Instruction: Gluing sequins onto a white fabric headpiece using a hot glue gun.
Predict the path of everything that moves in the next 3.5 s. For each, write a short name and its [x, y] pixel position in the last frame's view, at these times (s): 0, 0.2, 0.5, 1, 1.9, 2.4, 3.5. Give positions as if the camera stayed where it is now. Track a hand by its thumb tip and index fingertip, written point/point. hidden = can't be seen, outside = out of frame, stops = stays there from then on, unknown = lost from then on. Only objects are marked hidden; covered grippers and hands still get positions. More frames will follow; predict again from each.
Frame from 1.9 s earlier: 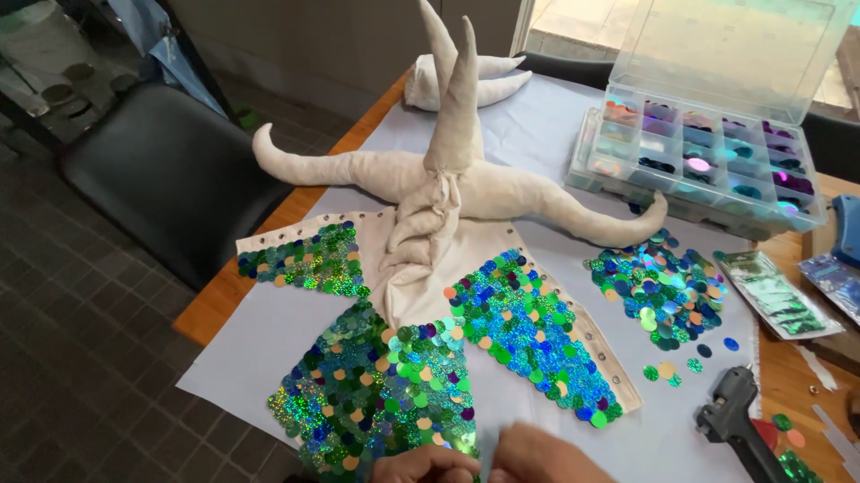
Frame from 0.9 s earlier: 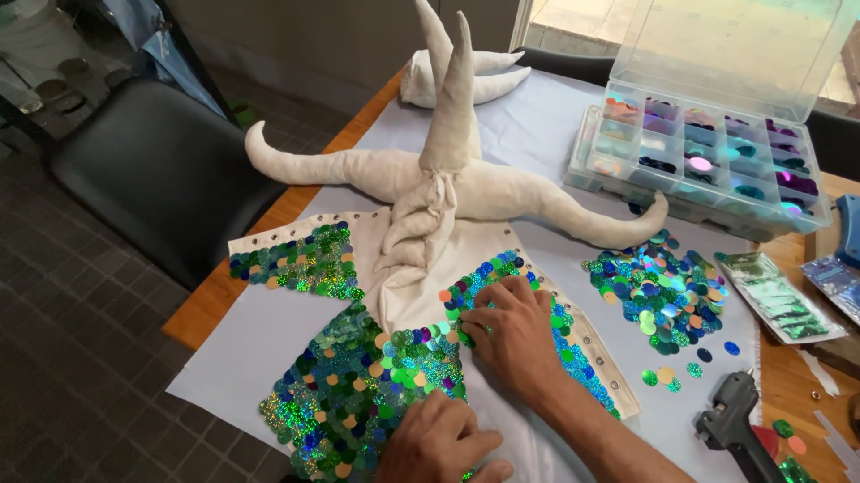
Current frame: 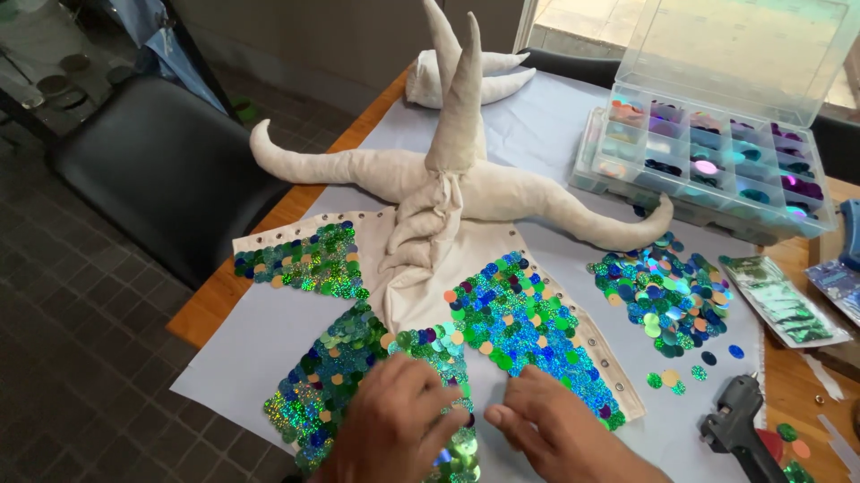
left hand: [466, 421]/[458, 399] [465, 363]/[463, 346] [489, 322]/[489, 312] [482, 317]/[488, 313] [357, 192]/[349, 216] unknown
right hand: [491, 415]/[513, 423] [499, 402]/[516, 403] [513, 386]/[517, 377] [513, 393]/[518, 375] [515, 394]/[520, 374] [518, 398]/[515, 381] unknown

